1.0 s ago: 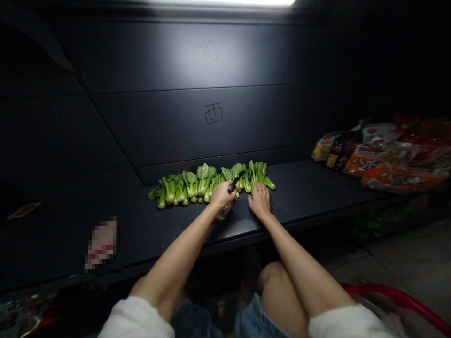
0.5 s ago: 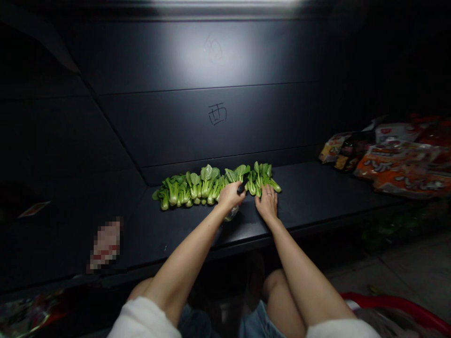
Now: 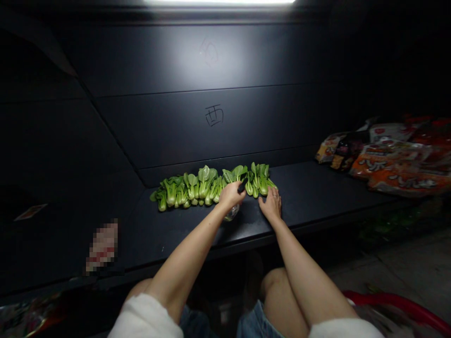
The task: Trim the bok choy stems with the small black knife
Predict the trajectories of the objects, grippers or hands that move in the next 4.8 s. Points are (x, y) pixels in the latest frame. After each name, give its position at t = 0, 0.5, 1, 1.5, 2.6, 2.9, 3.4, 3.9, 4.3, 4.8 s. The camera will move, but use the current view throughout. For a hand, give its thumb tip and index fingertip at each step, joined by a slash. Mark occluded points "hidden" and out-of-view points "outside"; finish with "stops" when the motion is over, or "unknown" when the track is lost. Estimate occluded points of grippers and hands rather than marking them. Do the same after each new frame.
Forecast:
clear spray bottle with black nozzle: (233, 206) (233, 204) (223, 206) (216, 210) (206, 213) (200, 215) (195, 216) (191, 218) (190, 219) (180, 221)
left hand: (244, 191)/(244, 190) (244, 189)/(244, 189) (234, 189)/(234, 191) (228, 190)/(227, 193) (216, 192)/(216, 195) (211, 193)/(210, 196) (206, 195)/(204, 197) (202, 196)/(201, 200) (201, 198)/(201, 199) (190, 198)/(191, 199)
right hand: (261, 197)/(269, 187) (259, 197)/(266, 186) (252, 195)/(257, 184) (241, 194)/(246, 184) (233, 196)/(238, 184) (230, 196)/(234, 183) (225, 198)/(229, 184) (223, 198)/(227, 185) (222, 199)/(225, 185) (220, 200)/(220, 186)

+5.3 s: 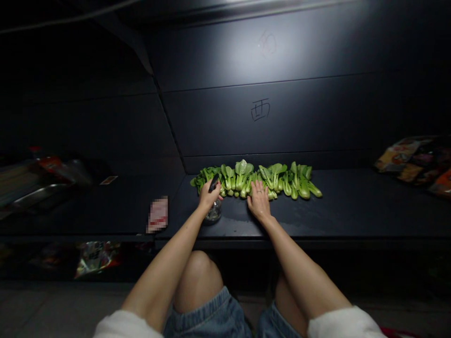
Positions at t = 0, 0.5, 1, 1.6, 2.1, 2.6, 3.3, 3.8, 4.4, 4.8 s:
clear spray bottle with black nozzle: (213, 207) (208, 207) (201, 209) (195, 211) (195, 211) (195, 211) (205, 207) (211, 207) (219, 206) (225, 205)
left hand: (221, 184)/(221, 185) (216, 185)/(216, 185) (206, 185)/(206, 186) (199, 186)/(199, 188) (195, 186)/(196, 188) (196, 185)/(197, 188) (212, 186)/(211, 186) (220, 187)/(220, 186) (230, 187)/(230, 187) (237, 187)/(237, 186)
right hand: (250, 196)/(251, 183) (247, 197)/(248, 183) (243, 197)/(243, 184) (242, 198)/(242, 185) (242, 198)/(242, 185) (242, 198)/(242, 185) (246, 197)/(246, 184) (251, 196)/(251, 182) (260, 194)/(262, 180) (264, 194)/(267, 180)

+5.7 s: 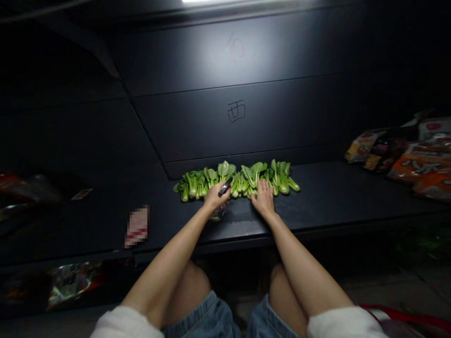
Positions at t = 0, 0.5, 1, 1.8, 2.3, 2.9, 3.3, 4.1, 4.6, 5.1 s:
clear spray bottle with black nozzle: (219, 207) (224, 205) (232, 204) (243, 202) (248, 202) (250, 199) (240, 199) (220, 204) (210, 205) (204, 207)
left hand: (231, 190)/(230, 191) (236, 188)/(235, 190) (245, 187)/(243, 188) (255, 185)/(254, 189) (261, 185)/(259, 188) (262, 182)/(261, 185) (251, 180)/(250, 184) (229, 183)/(227, 184) (218, 185)/(217, 186) (210, 185)/(210, 186)
right hand: (253, 193)/(258, 180) (256, 189)/(262, 180) (262, 189)/(268, 180) (272, 189)/(278, 180) (275, 189)/(282, 181) (276, 190)/(283, 182) (275, 190)/(281, 181) (264, 189)/(269, 180) (259, 189)/(265, 180) (253, 190)/(259, 179)

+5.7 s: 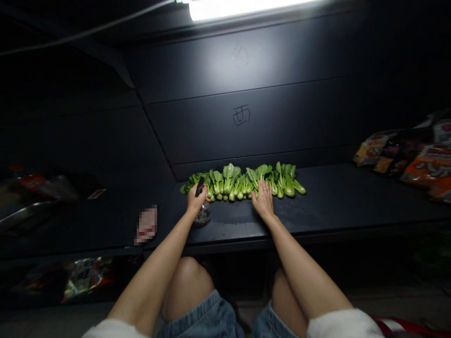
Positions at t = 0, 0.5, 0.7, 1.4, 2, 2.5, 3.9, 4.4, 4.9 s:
clear spray bottle with black nozzle: (202, 208) (193, 210) (189, 211) (187, 210) (187, 210) (187, 209) (184, 211) (178, 213) (178, 216)
left hand: (208, 187)/(207, 188) (197, 188)/(196, 186) (191, 188)/(192, 190) (195, 196)/(191, 188) (192, 195)/(191, 190) (193, 194)/(191, 191) (189, 191)/(189, 191) (186, 194)/(185, 194) (187, 197)/(187, 196)
right hand: (253, 192)/(258, 181) (248, 192)/(252, 181) (245, 193)/(249, 182) (235, 195)/(236, 183) (229, 189)/(229, 183) (232, 188)/(235, 186) (208, 200)/(203, 188) (208, 191)/(204, 185) (210, 192)/(203, 185)

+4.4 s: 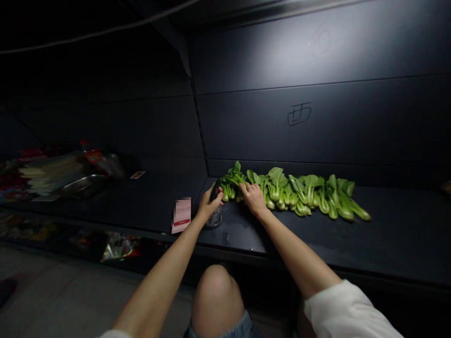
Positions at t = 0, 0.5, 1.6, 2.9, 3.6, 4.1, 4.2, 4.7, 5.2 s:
clear spray bottle with black nozzle: (214, 210) (213, 214) (212, 212) (212, 212) (217, 214) (217, 214) (219, 214) (232, 215) (242, 216)
baby bok choy with dark leaves: (237, 178) (235, 181) (243, 179) (244, 180) stops
left hand: (224, 192)/(222, 192) (225, 196)/(224, 194) (224, 195)/(223, 194) (224, 197)/(224, 195) (230, 198)/(230, 197) (229, 199)/(229, 198) (231, 199)/(230, 197) (244, 200)/(244, 198) (255, 200)/(256, 198)
right hand: (244, 193)/(239, 185) (246, 194)/(239, 185) (236, 195)/(236, 189) (238, 198)/(235, 192) (251, 207)/(246, 198) (258, 209)/(252, 200) (258, 209)/(253, 200) (274, 206)/(269, 198) (298, 203)/(296, 193)

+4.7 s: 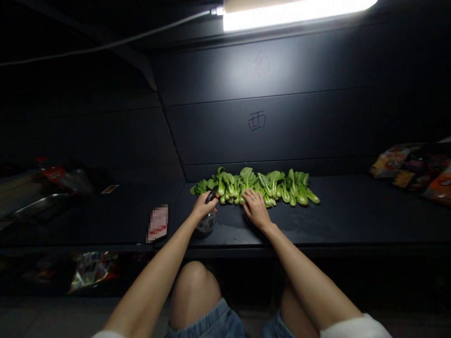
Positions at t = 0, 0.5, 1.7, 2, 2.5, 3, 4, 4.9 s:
clear spray bottle with black nozzle: (207, 216) (217, 215) (238, 211) (241, 212) (249, 211) (257, 211) (267, 209) (260, 208)
left hand: (218, 200)/(218, 198) (227, 199)/(228, 197) (248, 197)/(249, 197) (251, 197)/(252, 197) (259, 196)/(260, 198) (267, 196)/(268, 197) (280, 196)/(280, 198) (270, 193)/(270, 195)
right hand: (244, 202)/(240, 195) (265, 197)/(264, 189) (274, 200)/(275, 190) (277, 200)/(278, 191) (283, 199)/(282, 190) (287, 199)/(286, 190) (291, 200)/(293, 189) (287, 199)/(288, 189)

